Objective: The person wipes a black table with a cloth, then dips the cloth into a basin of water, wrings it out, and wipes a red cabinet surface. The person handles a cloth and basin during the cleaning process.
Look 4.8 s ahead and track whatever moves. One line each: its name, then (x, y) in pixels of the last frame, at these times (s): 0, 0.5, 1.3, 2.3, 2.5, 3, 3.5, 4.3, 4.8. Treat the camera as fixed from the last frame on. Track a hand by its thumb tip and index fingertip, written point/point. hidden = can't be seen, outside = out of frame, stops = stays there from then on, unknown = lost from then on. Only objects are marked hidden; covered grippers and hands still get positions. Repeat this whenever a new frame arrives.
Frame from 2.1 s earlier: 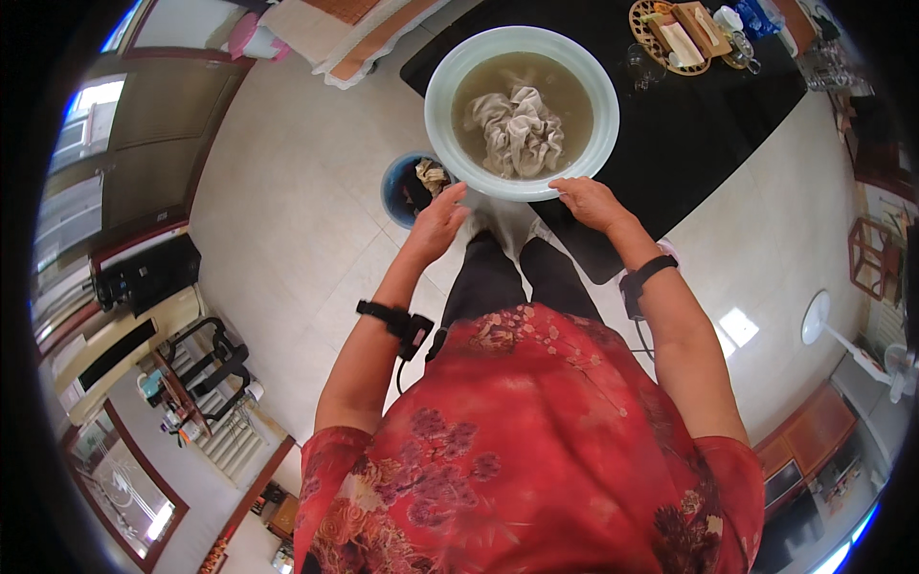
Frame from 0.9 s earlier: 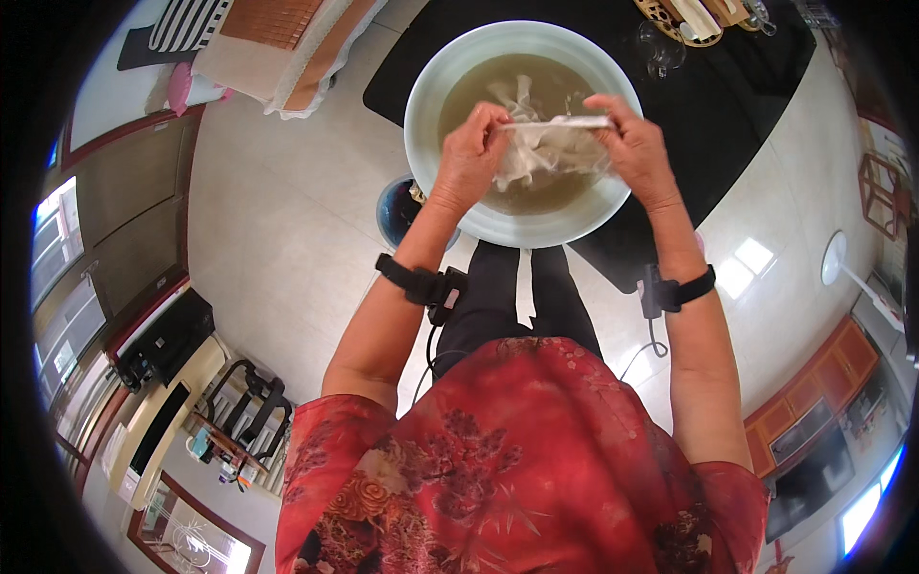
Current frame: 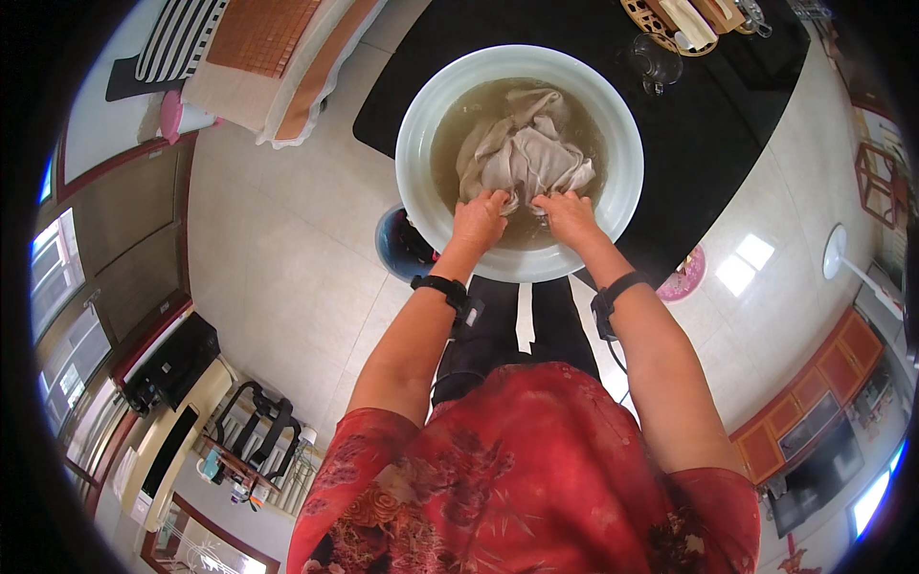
beige cleaning cloth: (526, 155) (528, 163) (537, 169) (529, 158) (538, 163) (527, 155) (553, 224) (680, 152) (585, 163)
left hand: (499, 219)/(504, 201) (473, 206)/(471, 198) (398, 186)/(405, 144) (498, 206)/(492, 200) (488, 191)/(482, 188) (523, 200)/(529, 190) (563, 259)/(563, 167) (540, 122)/(537, 82) (597, 164)/(593, 52)
right hand: (551, 210)/(537, 205) (583, 186)/(576, 175) (652, 163)/(671, 146) (565, 193)/(552, 184) (585, 178)/(585, 167) (523, 207)/(526, 178) (574, 236)/(555, 210) (827, 261)/(858, 216) (594, 200)/(591, 84)

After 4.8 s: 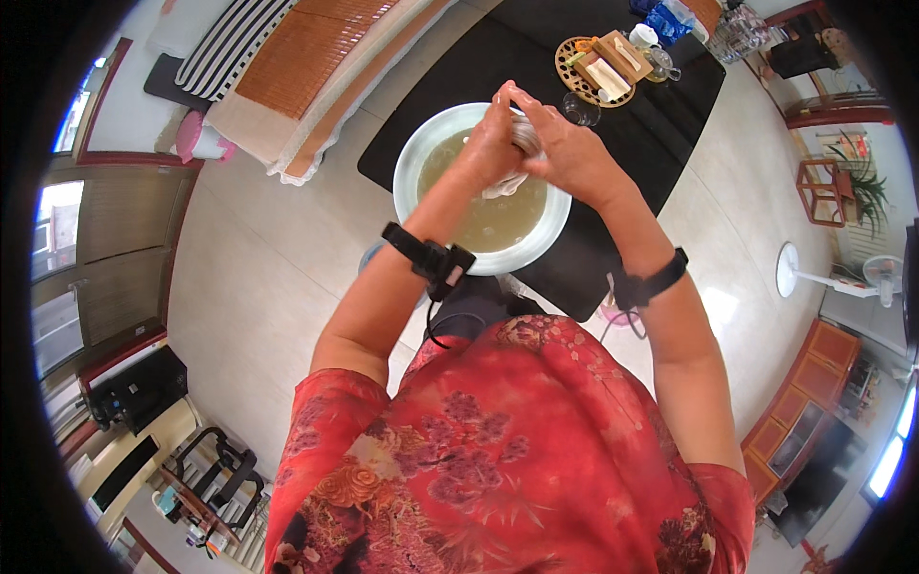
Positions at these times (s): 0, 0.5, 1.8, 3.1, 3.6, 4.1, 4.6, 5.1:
beige cleaning cloth: (518, 148) (498, 164) (511, 177) (486, 169) (482, 163) (504, 165) (482, 191) (469, 173)
left hand: (527, 153)/(521, 90) (471, 154)/(498, 183) (491, 144)/(501, 141) (483, 151)/(479, 140) (475, 144)/(476, 137) (471, 176)/(472, 180) (471, 165)/(492, 170) (469, 157)/(469, 147)
right hand: (524, 164)/(514, 96) (525, 189)/(499, 178) (536, 198)/(526, 193) (501, 208)/(516, 178) (492, 199)/(504, 172) (522, 187)/(532, 168) (492, 211)/(489, 200) (493, 210)/(501, 187)

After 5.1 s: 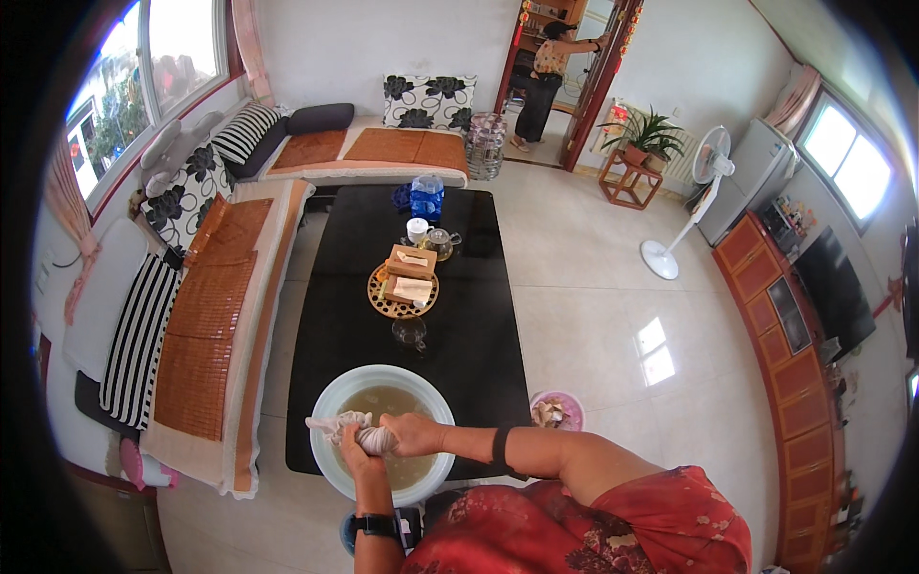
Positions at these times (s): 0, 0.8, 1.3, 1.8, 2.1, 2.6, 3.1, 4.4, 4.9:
beige cleaning cloth: (360, 433) (358, 429) (405, 433) (394, 429) (374, 429) (384, 441) (396, 436) (358, 421) (372, 427)
left hand: (354, 422)/(350, 415) (358, 421)/(358, 415) (394, 412)/(402, 410) (409, 425)/(384, 413) (387, 421)/(365, 400) (353, 410)/(367, 405) (342, 398)/(360, 389) (338, 416)/(354, 407) (345, 423)/(363, 420)
right hand: (392, 448)/(387, 429) (386, 457)/(379, 439) (376, 391)/(361, 377) (375, 409)/(382, 406) (367, 400)/(365, 396) (343, 391)/(330, 393) (345, 397)/(349, 397) (360, 416)/(340, 382) (386, 437)/(359, 407)

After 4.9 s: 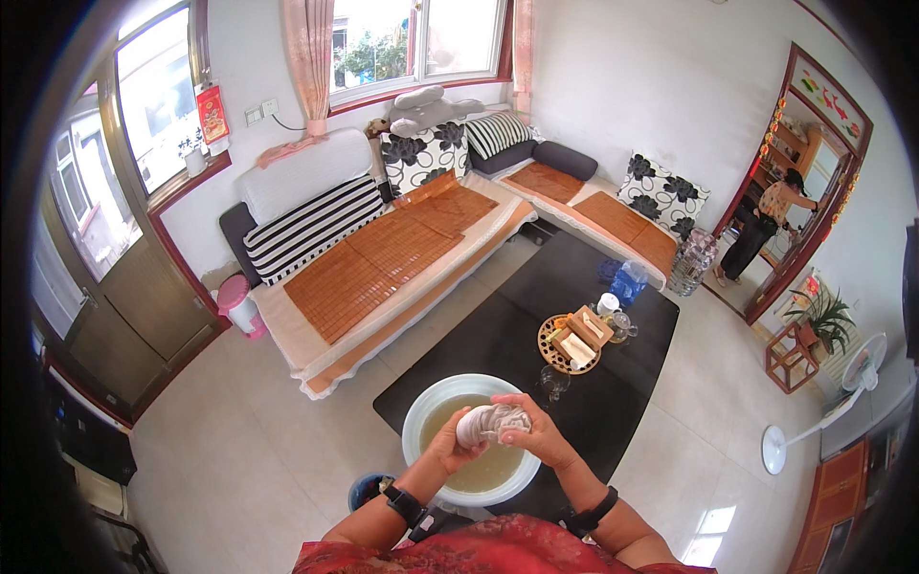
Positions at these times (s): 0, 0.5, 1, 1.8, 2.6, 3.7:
beige cleaning cloth: (490, 423) (484, 419) hidden hidden (504, 417) (479, 440)
left hand: (467, 407)/(482, 415) (437, 387)/(446, 399) (536, 419)/(526, 424) (553, 455)/(548, 446) (491, 439)/(509, 455) (487, 441)/(500, 429)
right hand: (503, 435)/(498, 401) (514, 408)/(517, 405) (500, 423)/(499, 414) (499, 414)/(494, 412) (509, 368)/(516, 364) (468, 444)/(457, 425)

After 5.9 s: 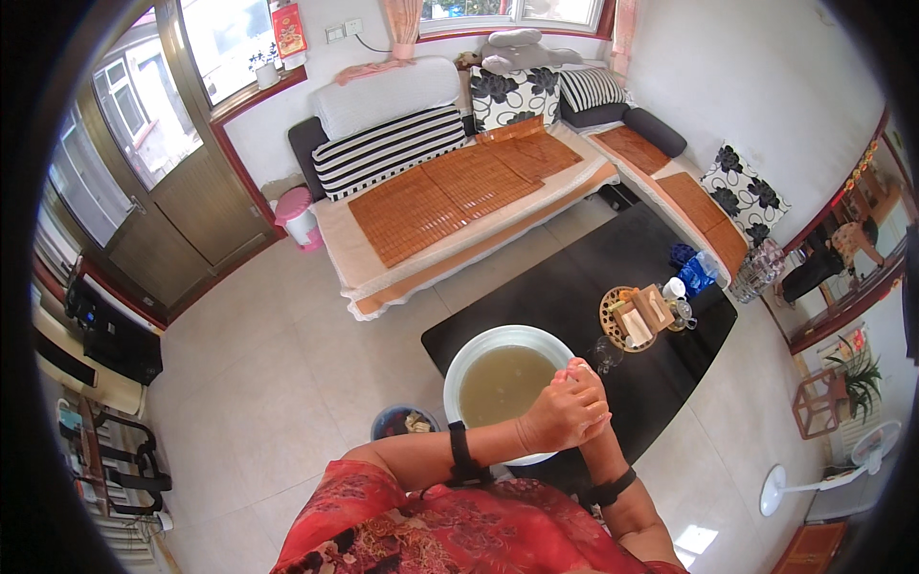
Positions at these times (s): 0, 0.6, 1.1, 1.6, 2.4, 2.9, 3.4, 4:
beige cleaning cloth: hidden hidden (568, 375) (544, 369) (583, 399) (624, 424) (619, 473) (609, 514)
left hand: (608, 411)/(591, 414) (598, 418)/(594, 414) (559, 360)/(549, 356) (523, 344)/(519, 338) (581, 392)/(594, 372) (600, 422)/(607, 393) (584, 495)/(598, 476) (631, 508)/(643, 496)
right hand: (560, 377)/(564, 380) (560, 377)/(556, 371) (585, 352)/(588, 348) (558, 403)/(556, 395) (582, 422)/(591, 393) (654, 429)/(655, 430) (675, 448)/(680, 442) (601, 540)/(606, 531)

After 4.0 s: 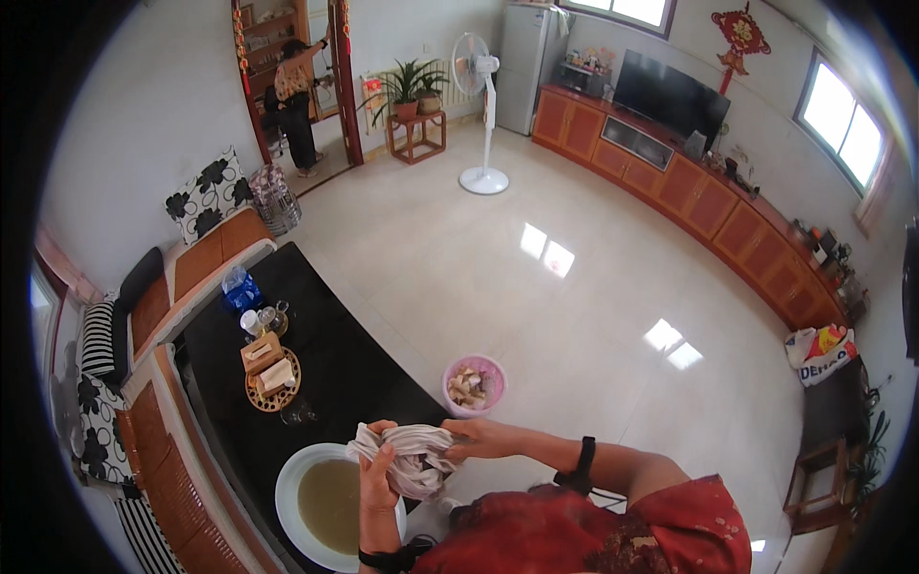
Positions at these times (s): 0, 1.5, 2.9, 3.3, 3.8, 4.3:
beige cleaning cloth: (409, 456) (596, 300) (631, 308) (618, 336) (588, 297) (584, 331)
left hand: (393, 445)/(385, 426) (483, 410)/(481, 398) (565, 371)/(543, 349) (537, 353)/(530, 356) (606, 270)/(594, 252) (601, 267)/(561, 238)
right hand: (446, 454)/(442, 442) (639, 262)/(630, 264) (731, 220)/(726, 192) (734, 238)/(730, 215) (671, 273)/(668, 255) (611, 333)/(631, 291)

